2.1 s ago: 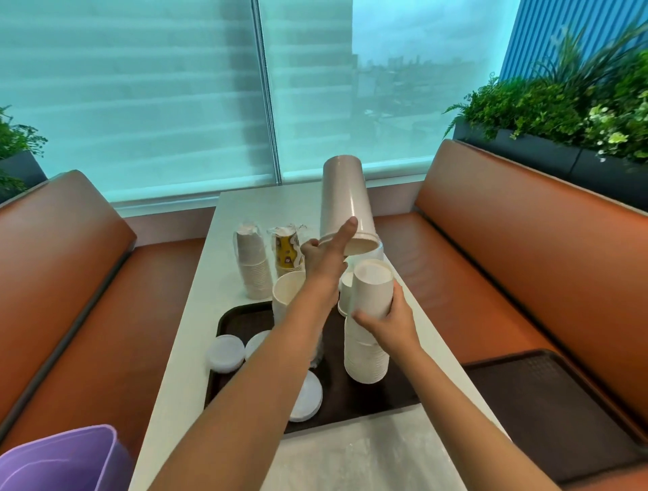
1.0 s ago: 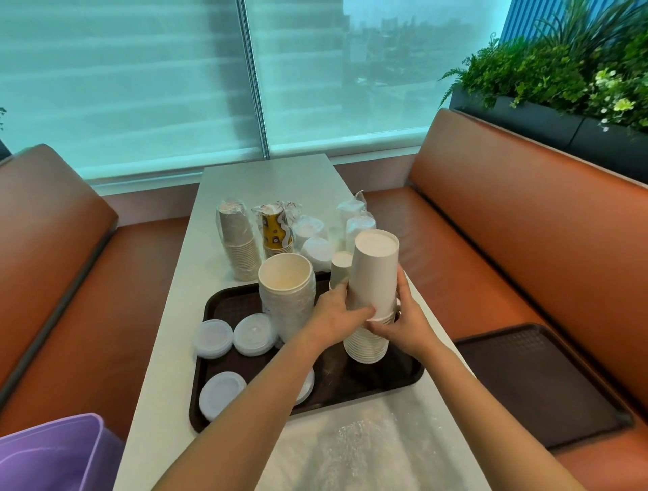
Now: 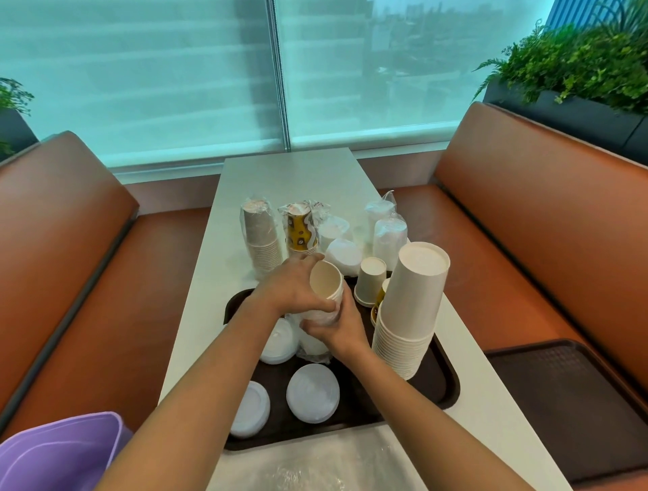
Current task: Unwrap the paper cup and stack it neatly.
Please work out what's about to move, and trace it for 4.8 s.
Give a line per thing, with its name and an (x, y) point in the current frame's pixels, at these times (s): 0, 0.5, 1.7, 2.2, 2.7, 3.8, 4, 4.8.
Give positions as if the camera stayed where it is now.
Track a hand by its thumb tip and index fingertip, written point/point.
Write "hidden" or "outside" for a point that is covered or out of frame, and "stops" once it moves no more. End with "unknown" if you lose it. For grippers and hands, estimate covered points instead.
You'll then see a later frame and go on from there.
few nested white paper cups: (323, 290) (323, 290) (305, 252) (373, 223) (497, 167) (419, 277) stops
few nested white paper cups: hidden hidden (313, 312) (313, 312) (313, 312) (317, 305) (319, 305) (328, 298)
clear plastic sleeve: (315, 339) (313, 343) (309, 339) (316, 353) (316, 353) (321, 348) (319, 354) (312, 345)
left hand: (335, 304)/(324, 249) (340, 305)/(324, 249) (319, 245)/(307, 183) (324, 223)/(310, 177) (321, 247)/(308, 222) (334, 321)/(302, 288) (331, 326)/(304, 290) (341, 307)/(322, 255)
right hand: (301, 329)/(324, 278) (290, 321)/(326, 277) (301, 325)/(343, 285) (357, 219)/(351, 215) (439, 201)/(491, 157) (325, 333)/(338, 289) (298, 325)/(343, 275) (298, 325)/(326, 282)

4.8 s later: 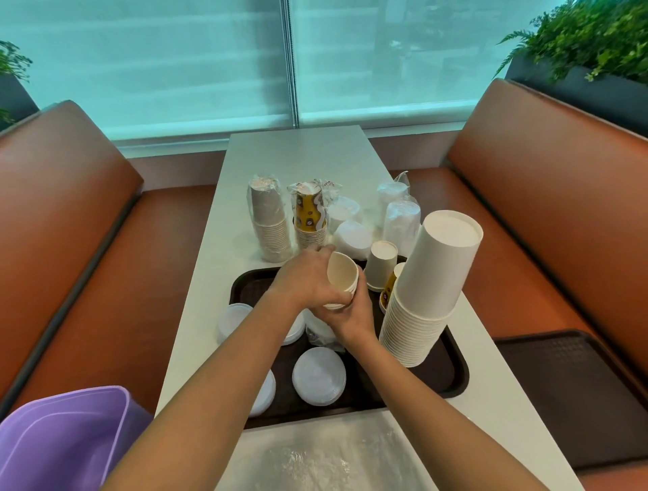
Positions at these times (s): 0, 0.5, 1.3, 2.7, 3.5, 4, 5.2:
few nested white paper cups: (339, 281) (316, 221) (530, 83) (444, 257) stops
few nested white paper cups: hidden (329, 304) (329, 304) (331, 298) (337, 296) (336, 293) (522, 58)
clear plastic sleeve: (322, 330) (323, 332) (332, 350) (331, 337) (322, 336) (320, 332) (338, 323)
left hand: (353, 292)/(334, 237) (323, 210)/(294, 152) (340, 204)/(329, 193) (332, 323)/(316, 296) (352, 310)/(342, 252) (344, 309)/(346, 251) (332, 326)/(332, 285)
right hand: (307, 308)/(337, 265) (324, 288)/(363, 254) (442, 132)/(534, 69) (312, 327)/(361, 273) (313, 328)/(334, 288) (313, 332)/(329, 301) (453, 120)/(539, 49)

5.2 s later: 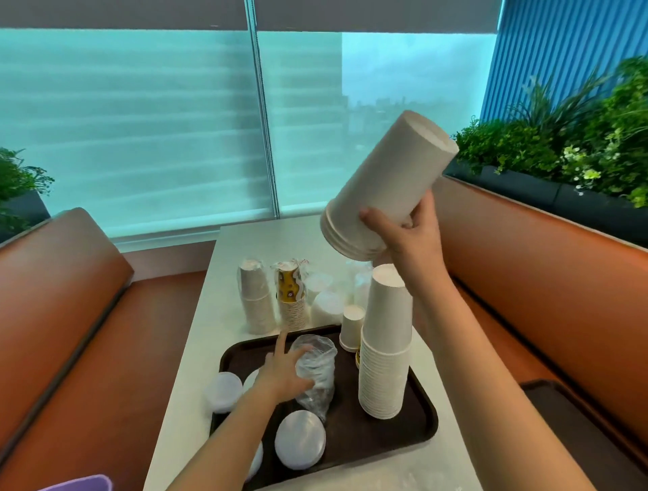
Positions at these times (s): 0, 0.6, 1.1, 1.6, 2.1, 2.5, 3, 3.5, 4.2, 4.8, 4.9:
few nested white paper cups: (389, 187) (388, 283) (390, 292) stops
clear plastic sleeve: (316, 373) (322, 333) (304, 347) (338, 465) outside outside outside outside outside outside outside
left hand: (312, 380)/(311, 344) (303, 326)/(300, 327) (270, 316)/(278, 330) (298, 459)/(295, 429) outside outside outside outside outside outside outside
right hand: (360, 218)/(397, 183) (371, 309)/(395, 268) (347, 362)/(355, 334) (387, 415)/(383, 418) (376, 478)/(375, 483) outside outside outside outside outside/(490, 490) outside/(454, 475)

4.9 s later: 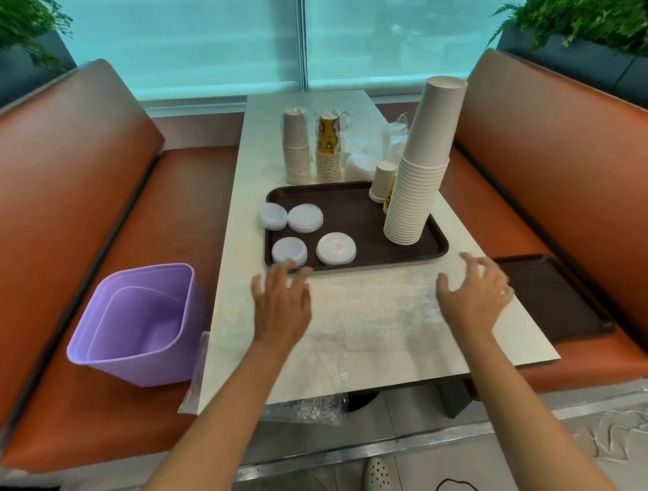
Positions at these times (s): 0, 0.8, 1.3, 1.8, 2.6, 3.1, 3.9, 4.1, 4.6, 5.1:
left hand: (303, 291)/(305, 279) (336, 344)/(326, 301) (288, 370)/(282, 358) (327, 333)/(315, 308) (310, 318)/(286, 291) (314, 290)/(295, 275) (265, 293)/(256, 288) (255, 292)/(252, 285) (239, 306)/(220, 314) (235, 282)/(245, 282)
right hand: (443, 275)/(459, 262) (380, 318)/(385, 295) (343, 334)/(341, 329) (366, 292)/(362, 295) (401, 317)/(403, 295) (433, 308)/(439, 288) (433, 299)/(432, 286) (439, 295)/(437, 281) (358, 301)/(357, 285) (345, 310)/(345, 287)

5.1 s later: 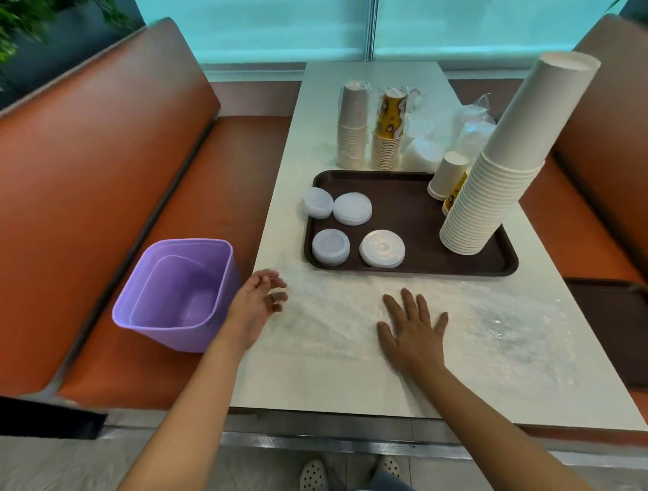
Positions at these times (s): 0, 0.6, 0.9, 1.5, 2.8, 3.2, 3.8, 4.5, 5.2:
tall stack of white paper cups: (513, 158) (513, 158) (513, 158) (513, 158) (532, 167) (536, 155) stops
few nested white paper cups: (540, 111) (540, 111) (540, 111) (540, 111) (562, 118) (558, 114) stops
clear plastic sleeve: (405, 326) (398, 326) (399, 324) (400, 327) (407, 311) stops
wrapped stack of small white cups: (352, 125) (352, 125) (352, 125) (352, 125) (352, 125) (352, 125) (352, 125) (327, 141) (408, 162)
left hand: (270, 274)/(280, 277) (271, 275)/(273, 299) (278, 261)/(281, 268) (311, 304)/(306, 293) (374, 214)/(373, 209) (370, 173)/(369, 165) (375, 94)/(358, 56) (333, 144)/(307, 119) (357, 196)/(354, 171)
right hand: (384, 323)/(387, 293) (380, 324)/(384, 294) (380, 326)/(384, 295) (379, 315)/(387, 293) (477, 229)/(521, 223) (407, 211)/(413, 193) (366, 128)/(357, 144) (338, 122)/(321, 137) (408, 129)/(425, 139)

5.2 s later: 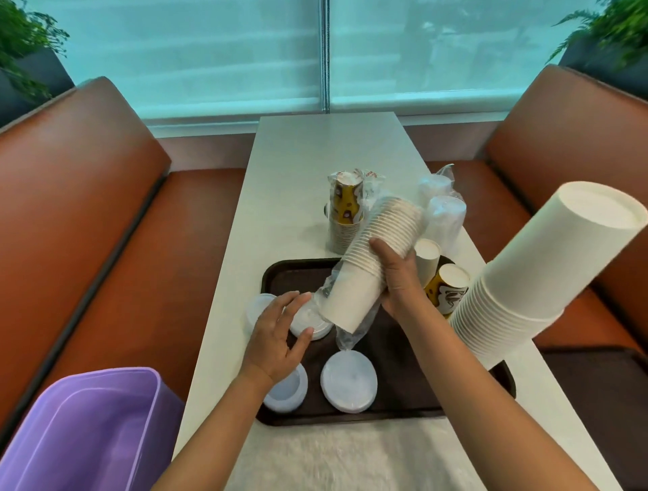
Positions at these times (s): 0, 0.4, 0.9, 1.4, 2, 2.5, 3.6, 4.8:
wrapped stack of small white cups: (371, 265) (390, 273) (397, 271) (400, 271) (397, 280) (394, 285) (390, 287) (392, 293)
stack of small white lids: (260, 312) (278, 297) (294, 288) stops
stack of large white lids: (312, 318) (325, 303) (332, 289) stops
stack of small white lids: (286, 389) (286, 389) (286, 389) (289, 378) (289, 335) stops
stack of large white lids: (349, 381) (349, 381) (349, 381) (349, 381) (347, 363) (342, 349) stops
left hand: (310, 322)/(304, 288) (319, 312)/(318, 287) (304, 299)/(299, 265) (302, 398)/(313, 340) (355, 375)/(361, 341) (412, 301)/(371, 233) (398, 314)/(383, 261) (406, 326)/(381, 280)
right hand: (365, 242)/(388, 235) (379, 255)/(406, 244) (377, 260)/(414, 241) (372, 275)/(422, 245) (369, 293)/(421, 254) (365, 311)/(398, 279) (372, 299)/(413, 257) (365, 333)/(394, 298)

